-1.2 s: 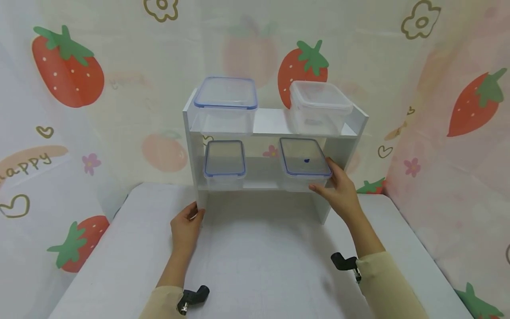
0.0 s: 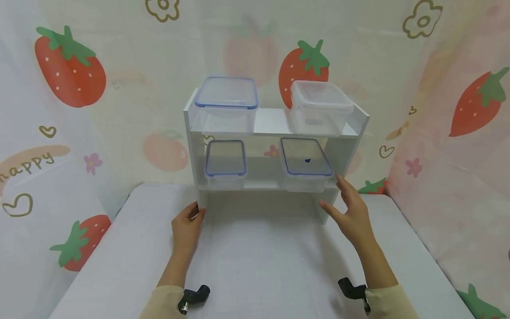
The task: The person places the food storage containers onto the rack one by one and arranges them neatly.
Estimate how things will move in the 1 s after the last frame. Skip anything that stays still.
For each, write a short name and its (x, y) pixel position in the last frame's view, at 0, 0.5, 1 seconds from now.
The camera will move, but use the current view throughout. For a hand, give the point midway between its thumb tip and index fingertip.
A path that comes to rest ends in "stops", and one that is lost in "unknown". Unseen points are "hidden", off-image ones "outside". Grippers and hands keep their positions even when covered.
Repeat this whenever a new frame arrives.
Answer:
right hand: (321, 188) (320, 197) (317, 208)

